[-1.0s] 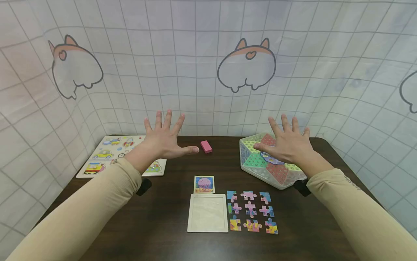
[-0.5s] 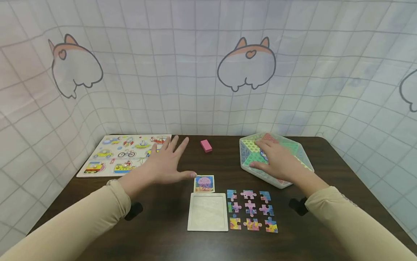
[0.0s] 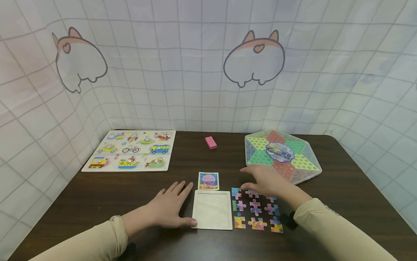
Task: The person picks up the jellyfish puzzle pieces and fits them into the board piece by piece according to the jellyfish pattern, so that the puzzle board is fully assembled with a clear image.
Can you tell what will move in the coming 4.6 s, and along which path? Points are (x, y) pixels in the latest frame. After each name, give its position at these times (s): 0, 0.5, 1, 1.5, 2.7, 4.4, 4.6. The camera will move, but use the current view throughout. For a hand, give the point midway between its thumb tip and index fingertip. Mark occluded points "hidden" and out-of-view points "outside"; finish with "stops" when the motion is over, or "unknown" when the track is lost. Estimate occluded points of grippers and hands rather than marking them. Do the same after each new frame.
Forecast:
blue and pink corner puzzle piece: (237, 193) (237, 193) (236, 191) (232, 185) (202, 198) stops
right hand: (239, 177) (236, 184) (234, 190) (231, 182) (204, 194) (241, 187) (250, 188)

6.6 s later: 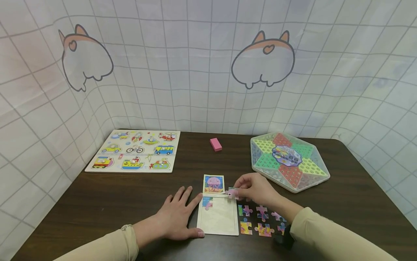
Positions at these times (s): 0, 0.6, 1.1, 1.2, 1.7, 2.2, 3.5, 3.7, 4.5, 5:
pink jellyfish face puzzle piece: (233, 194) (217, 203) stops
right hand: (232, 189) (218, 197) (217, 199) (217, 199) (217, 198) (218, 199) (220, 211) (219, 212) (265, 192) (273, 198)

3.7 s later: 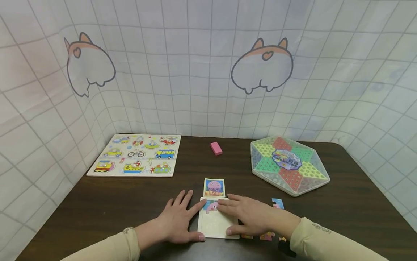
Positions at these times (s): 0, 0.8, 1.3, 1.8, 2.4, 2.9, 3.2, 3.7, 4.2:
blue and pink corner puzzle piece: (278, 203) (278, 203) (278, 204) (278, 203) (275, 196) (253, 195) (241, 196) (230, 205) (229, 206)
right hand: (220, 215) (265, 195) (273, 201) (273, 202) (271, 193) (251, 191) (239, 191) (230, 200) (228, 202)

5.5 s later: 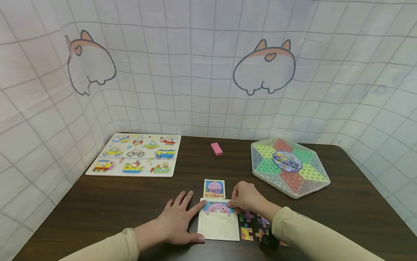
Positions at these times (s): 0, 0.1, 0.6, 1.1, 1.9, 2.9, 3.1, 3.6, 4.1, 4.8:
green and pink edge puzzle piece: (246, 217) (246, 217) (246, 217) (246, 217) (245, 216) (243, 210) (238, 206) (223, 210) (211, 217) (208, 217)
right hand: (229, 204) (229, 204) (229, 204) (234, 198) (243, 212) (243, 206) (238, 203) (222, 204) (212, 211) (210, 211)

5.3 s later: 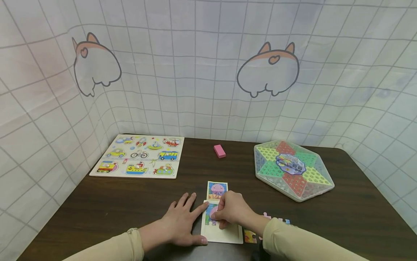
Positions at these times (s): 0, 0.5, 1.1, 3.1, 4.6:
pink tentacle puzzle piece: hidden hidden hidden (265, 219) (237, 215)
right hand: (214, 214) (215, 214) (215, 214) (261, 217) (235, 208)

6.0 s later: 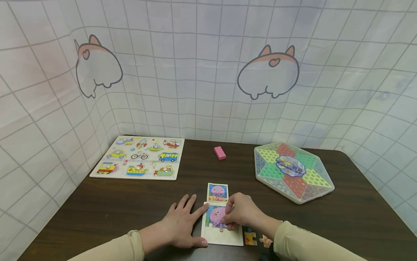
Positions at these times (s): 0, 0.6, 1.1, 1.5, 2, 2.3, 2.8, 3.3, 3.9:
right hand: (223, 216) (222, 215) (223, 218) (222, 216) (216, 222) (214, 224) (218, 221) (228, 214) (272, 208)

